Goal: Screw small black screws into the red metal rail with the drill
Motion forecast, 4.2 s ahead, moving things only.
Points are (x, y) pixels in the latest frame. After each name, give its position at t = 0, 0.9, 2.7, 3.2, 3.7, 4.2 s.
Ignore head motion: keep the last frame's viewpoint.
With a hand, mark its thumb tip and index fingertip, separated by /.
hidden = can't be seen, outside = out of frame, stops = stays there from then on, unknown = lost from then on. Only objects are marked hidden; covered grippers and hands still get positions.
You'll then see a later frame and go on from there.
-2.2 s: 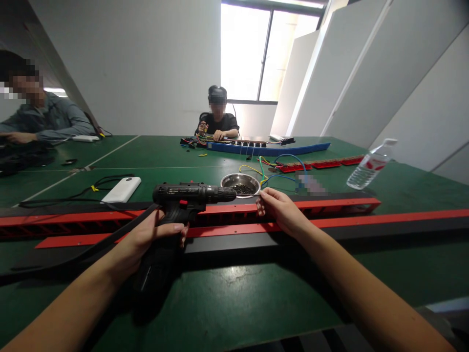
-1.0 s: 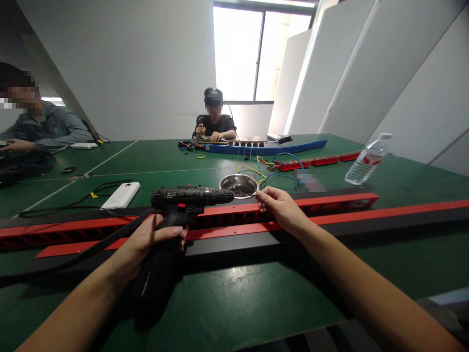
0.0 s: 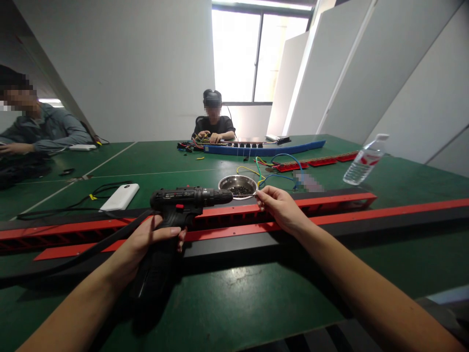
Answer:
black cordless drill: (173, 217) (172, 219) (194, 175) (223, 164) (224, 164) (211, 175)
small black screw: (254, 195) (258, 192) (234, 233) (236, 246) (237, 247) hidden
left hand: (184, 230)/(184, 230) (182, 234)/(182, 234) (177, 203)/(196, 177) (226, 171)/(214, 153) (228, 171)/(203, 152) (208, 196)/(192, 183)
right hand: (257, 192)/(261, 200) (258, 190)/(262, 197) (238, 246)/(231, 234) (232, 256)/(235, 226) (231, 257)/(234, 226) (237, 258)/(238, 226)

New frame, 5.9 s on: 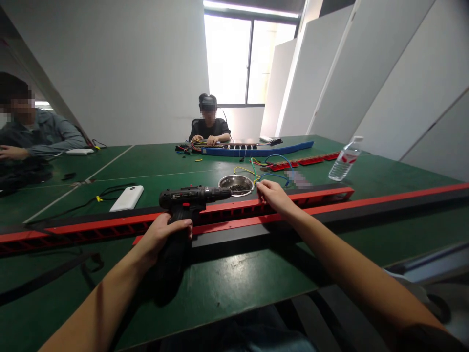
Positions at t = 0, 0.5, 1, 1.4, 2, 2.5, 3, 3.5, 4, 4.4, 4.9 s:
black cordless drill: (182, 214) (175, 209) (173, 208) (174, 209) (177, 210) stops
small black screw: hidden hidden hidden (235, 176) (247, 184) stops
left hand: (193, 220)/(190, 225) (186, 213)/(185, 219) (186, 214)/(186, 218) (186, 215)/(185, 219) (188, 216)/(187, 219) stops
right hand: (254, 183)/(258, 194) (233, 188)/(233, 187) (236, 194)/(236, 192) (234, 181)/(238, 183) (247, 184)/(247, 187) (247, 182)/(248, 191) stops

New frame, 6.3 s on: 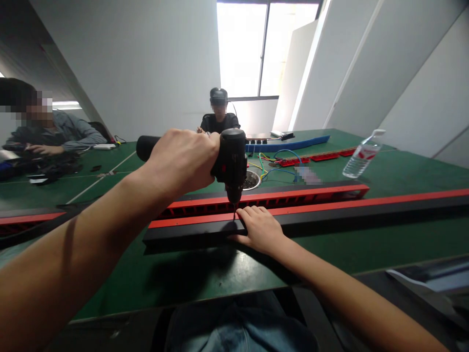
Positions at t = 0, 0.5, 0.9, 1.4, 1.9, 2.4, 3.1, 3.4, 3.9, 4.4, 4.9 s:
black cordless drill: hidden hidden hidden (193, 200) (188, 202) (186, 202) stops
long red and black metal rail: (311, 215) (311, 215) (313, 215) (335, 213) (323, 214) stops
right hand: (230, 238)/(237, 215) (230, 237)/(238, 217) (236, 237)/(242, 215) (270, 220)/(270, 208) (252, 168)/(254, 185) (242, 168)/(251, 182) (243, 191)/(241, 189) (241, 188)/(240, 186) (241, 180)/(242, 179) stops

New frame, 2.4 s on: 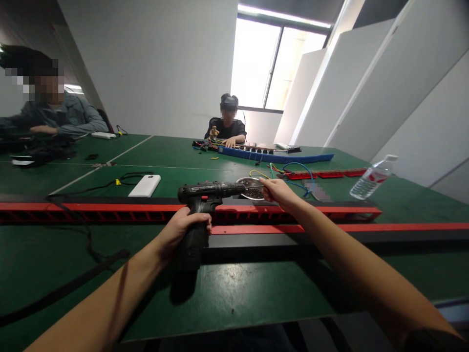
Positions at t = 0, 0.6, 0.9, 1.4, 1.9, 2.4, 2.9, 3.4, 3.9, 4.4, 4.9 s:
right hand: (258, 177)/(267, 193) (252, 201)/(251, 199) (251, 197)/(250, 196) (252, 189)/(253, 188) (253, 190)/(253, 188) (253, 189)/(254, 189) (249, 187)/(252, 187) (254, 182)/(256, 184) stops

